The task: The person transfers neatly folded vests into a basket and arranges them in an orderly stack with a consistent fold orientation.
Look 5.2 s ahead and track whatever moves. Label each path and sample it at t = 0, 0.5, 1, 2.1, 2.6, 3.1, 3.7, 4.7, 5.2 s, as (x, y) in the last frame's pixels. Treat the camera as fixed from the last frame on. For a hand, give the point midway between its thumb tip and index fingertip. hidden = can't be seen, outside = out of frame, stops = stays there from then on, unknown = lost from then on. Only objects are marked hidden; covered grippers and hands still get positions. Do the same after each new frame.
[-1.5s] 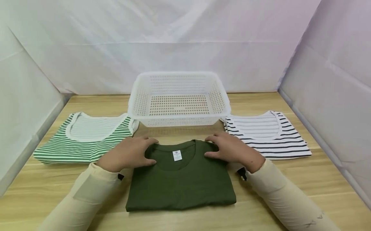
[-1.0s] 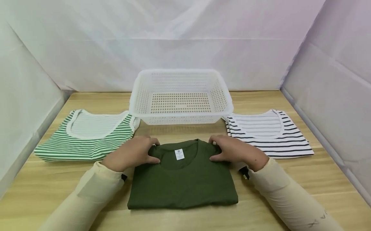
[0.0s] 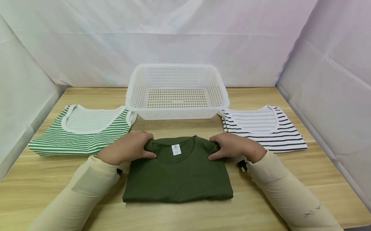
folded dark green shirt: (179, 170) (178, 170) (179, 169) (178, 169) (178, 169) (178, 169) (179, 170) (180, 157) (179, 144)
left hand: (153, 152) (153, 152) (156, 148) (150, 151) (154, 153) (157, 154) (154, 158) (156, 145) (153, 131)
right hand: (212, 156) (212, 155) (212, 156) (208, 156) (208, 155) (208, 155) (209, 160) (214, 151) (215, 139)

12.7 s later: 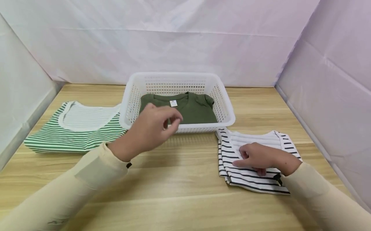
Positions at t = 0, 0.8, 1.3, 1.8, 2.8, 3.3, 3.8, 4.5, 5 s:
black-and-white striped vest: (258, 161) (231, 174) (206, 173) (190, 172) (182, 172) stops
left hand: (179, 122) (190, 161) (178, 169) (158, 167) (149, 153) (147, 151) (147, 153) stops
right hand: (242, 165) (214, 179) (192, 186) (180, 195) (191, 169) (210, 147) (211, 147) (212, 150) (213, 149)

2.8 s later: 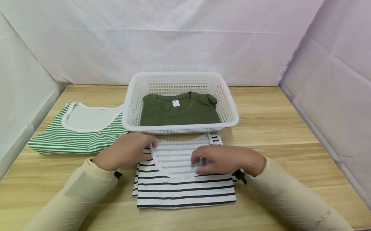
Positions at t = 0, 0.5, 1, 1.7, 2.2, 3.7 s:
left hand: (151, 154) (149, 152) (149, 154) (151, 155) (149, 156) (142, 161)
right hand: (194, 170) (213, 148) (214, 147) (216, 150) (217, 150) (215, 155)

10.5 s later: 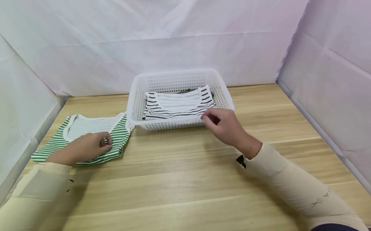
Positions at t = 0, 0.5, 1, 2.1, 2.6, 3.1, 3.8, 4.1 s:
green-and-white striped vest: (87, 140) (96, 152) (114, 162) (156, 167) (164, 168) (177, 165) (189, 162) (190, 161)
left hand: (109, 147) (117, 162) (134, 175) (176, 189) (189, 195) (204, 190) (221, 182) (218, 182)
right hand: (204, 119) (196, 129) (196, 131) (193, 140) (194, 140) (198, 144) (207, 141) (208, 139)

